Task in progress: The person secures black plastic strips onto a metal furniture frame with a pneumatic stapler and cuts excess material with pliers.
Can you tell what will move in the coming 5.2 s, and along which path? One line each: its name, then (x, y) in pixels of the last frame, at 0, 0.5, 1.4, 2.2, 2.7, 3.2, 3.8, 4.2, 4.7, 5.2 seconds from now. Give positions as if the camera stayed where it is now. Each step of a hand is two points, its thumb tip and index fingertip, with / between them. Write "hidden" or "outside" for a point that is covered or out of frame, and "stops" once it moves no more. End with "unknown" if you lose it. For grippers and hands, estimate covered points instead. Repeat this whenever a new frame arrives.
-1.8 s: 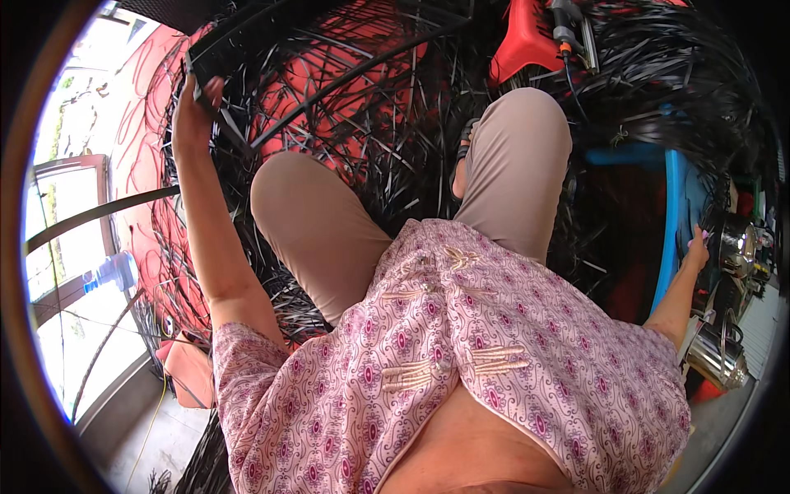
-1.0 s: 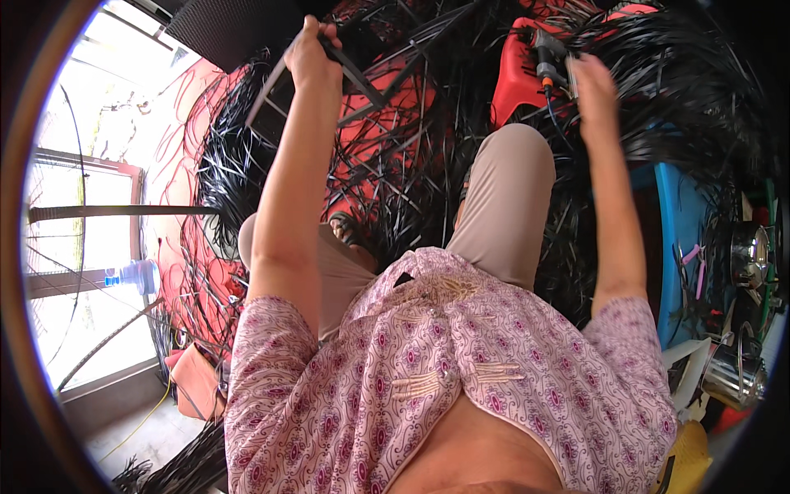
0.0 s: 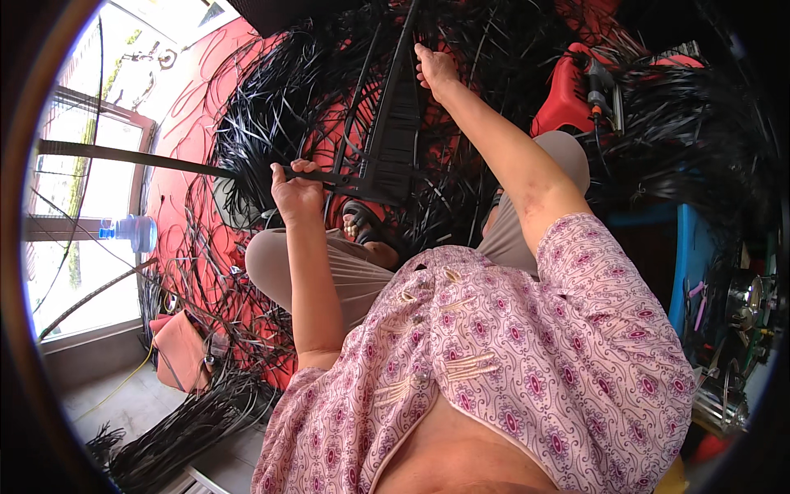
black metal furniture frame with woven strips: (389, 117) (387, 158) (403, 103) (396, 102) (400, 99) (405, 102) (399, 95) (402, 104) (408, 102) (402, 105)
long black plastic strip: hidden hidden hidden (372, 109) (376, 111) (382, 113) (370, 117) (366, 99) (351, 85) (334, 155)
left hand: (271, 165)/(290, 165) (257, 201)/(274, 208) (340, 93)/(319, 97) (374, 127)/(388, 131) (377, 131)/(391, 132) (379, 118)/(387, 122) (367, 113)/(363, 117) (367, 97)/(356, 102) (337, 62)/(343, 61) (338, 152)/(355, 148)
right hand: (414, 46)/(416, 62) (402, 89)/(409, 107) (382, 82)/(381, 98) (379, 68)/(401, 69) (375, 93)/(361, 77) (374, 97)/(372, 84) (371, 111)/(386, 96) (371, 118)/(382, 102) (371, 116)/(386, 101) (359, 93)/(364, 80)

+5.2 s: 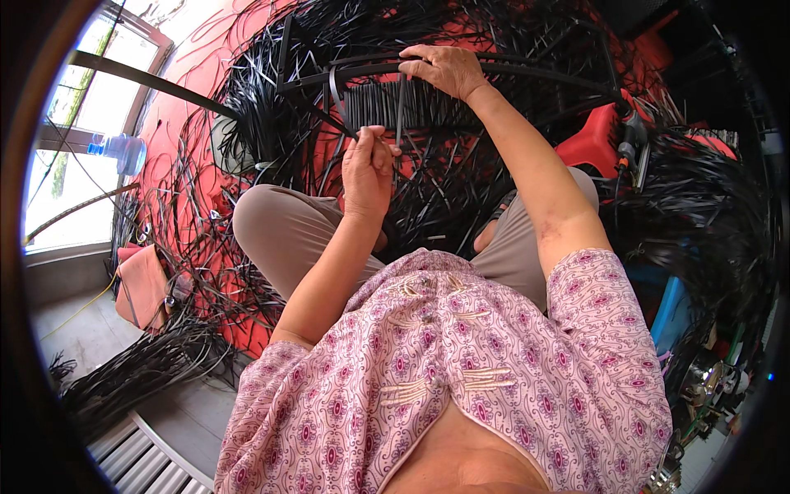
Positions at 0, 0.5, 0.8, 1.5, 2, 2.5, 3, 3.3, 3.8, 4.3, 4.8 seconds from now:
black metal furniture frame with woven strips: (442, 96) (435, 99) (439, 96) (446, 107) (452, 108) (442, 90) (442, 79) (445, 76) (447, 72) (455, 70) (456, 76)
long black plastic strip: (358, 130) (322, 178) (275, 205) (332, 264) (362, 197) (383, 101) (262, 144) (272, 201) (346, 209) (367, 198) (354, 187)
left hand: (363, 128)/(382, 129) (288, 233)/(312, 241) (164, 310)/(178, 290) (384, 100)/(376, 98) (392, 46)/(394, 44) (362, 102)/(350, 66) (137, 298)/(139, 290) (206, 286)/(221, 291) (316, 74)/(318, 53) (386, 56)/(398, 39) (407, 43)/(412, 30)
right hand: (402, 70)/(410, 58) (395, 87)/(400, 69) (401, 74)/(408, 58) (403, 125)/(411, 107) (408, 115)/(415, 92) (400, 79)/(402, 63) (397, 50)/(396, 34) (399, 47)/(396, 33) (404, 52)/(400, 42) (394, 67)/(394, 63) (377, 121)/(378, 110)

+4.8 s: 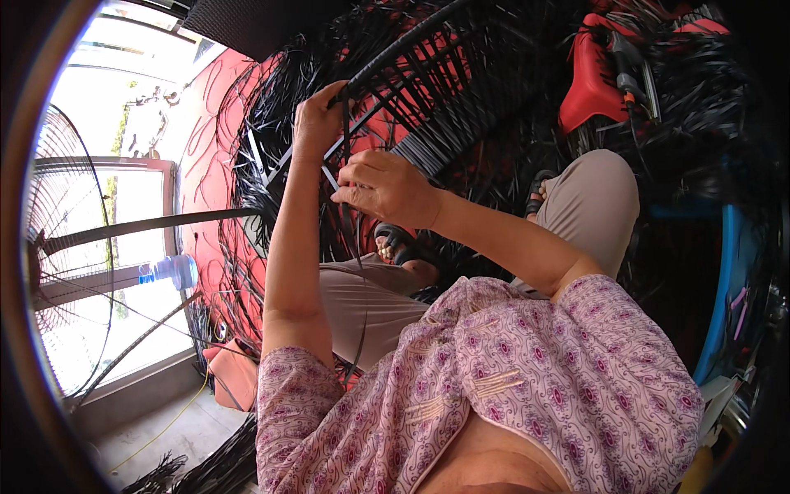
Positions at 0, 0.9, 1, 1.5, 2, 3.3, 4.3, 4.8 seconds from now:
black metal furniture frame with woven strips: (413, 105) (453, 84) (453, 86) (451, 80) (453, 81) (401, 90) (401, 88) (407, 83)
long black plastic strip: (362, 266) (362, 244) (365, 251) (367, 258) (373, 264) (378, 252) (370, 236) (367, 226)
long black plastic strip: hidden hidden hidden hidden (699, 181) (402, 131) (378, 97) (347, 88)
left hand: (350, 102)/(348, 85) (326, 95)/(327, 75) (331, 92)/(328, 75) (333, 93)/(330, 78) (336, 92)/(334, 76) (349, 65)/(334, 68) (344, 89)/(336, 72) (331, 81)/(334, 71)
right hand: (350, 204)/(344, 196) (699, 199)/(698, 199) (705, 191)/(703, 191) (707, 183)/(705, 184) (709, 188)/(709, 183) (409, 140)/(404, 146) (362, 74)/(358, 78) (350, 85)/(349, 91)

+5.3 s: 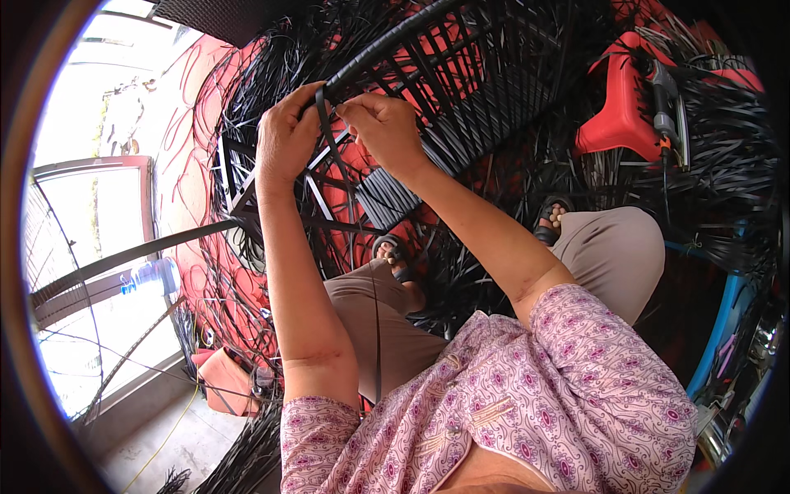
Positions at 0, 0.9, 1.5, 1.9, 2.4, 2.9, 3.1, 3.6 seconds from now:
black metal furniture frame with woven strips: (426, 111) (439, 89) (411, 112) (409, 120) (411, 104) (411, 97) stops
gray pneumatic stapler: (667, 106) (667, 106) (666, 87) (572, 64) (393, 155) (391, 148) stops
right hand: (344, 109)/(340, 118) (620, 48)/(632, 43) (661, 94)/(675, 79) (551, 122)/(555, 96) (417, 168)/(411, 123) (414, 162)/(409, 121) (414, 159)/(408, 119) (425, 149)/(410, 118)

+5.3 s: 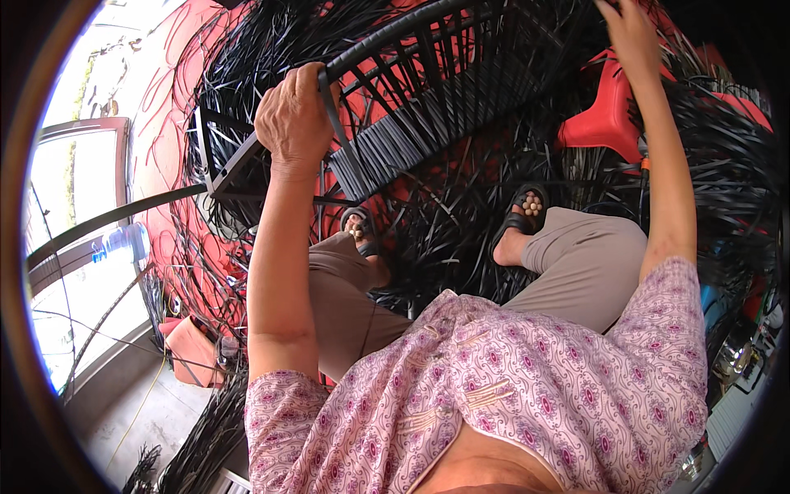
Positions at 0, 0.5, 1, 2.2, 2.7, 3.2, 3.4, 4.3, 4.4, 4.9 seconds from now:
black metal furniture frame with woven strips: (407, 99) (397, 107) (389, 113) (391, 77) (377, 57) (385, 99) (391, 99) (390, 85) stops
long black plastic strip: (352, 167) (377, 159) (349, 134) (311, 10) hidden hidden hidden hidden hidden hidden
long black plastic strip: hidden hidden hidden (358, 106) (376, 142) (427, 197) (413, 185) (404, 140) (404, 140) (401, 133)
left hand: (332, 79)/(322, 67) (335, 85)/(328, 69) (357, 81)/(333, 67) (315, 54)/(301, 29) (296, 37)/(281, 21) (282, 21)/(274, 4) (342, 129)/(340, 112) (362, 143)/(364, 126) stops
right hand: (604, 2)/outside (295, 43)/(297, 44) unknown

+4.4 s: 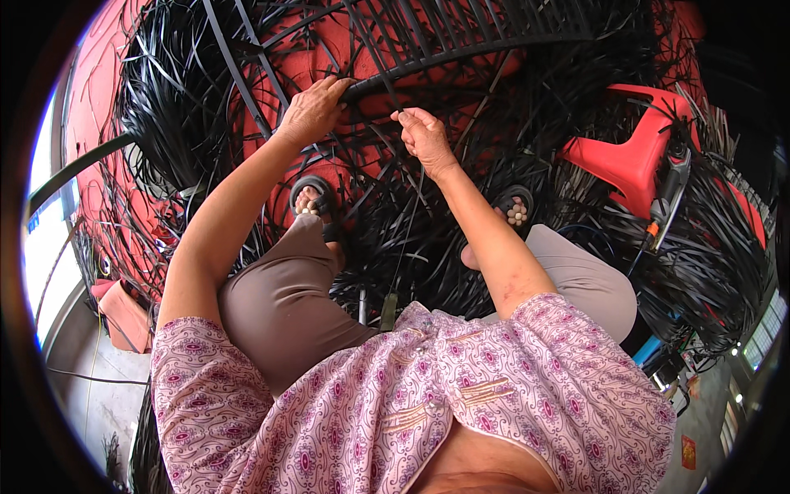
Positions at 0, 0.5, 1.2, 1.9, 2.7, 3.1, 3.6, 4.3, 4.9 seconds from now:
black metal furniture frame with woven strips: (401, 37) (402, 36) (401, 35) (409, 32) (423, 29) (511, 157) (328, 37) (338, 18) (350, 18)
long black plastic strip: (401, 114) (395, 99) (397, 102) (399, 108) (410, 63) (540, 137) (402, 200) (331, 119) (339, 113)
right hand: (401, 113)/(394, 119) (393, 99)/(388, 102) (397, 107)/(389, 105) (403, 115)/(394, 113) (415, 63)/(404, 61) (548, 165)/(499, 142) (415, 215)/(391, 204) (343, 125)/(321, 119) (351, 122)/(325, 118)

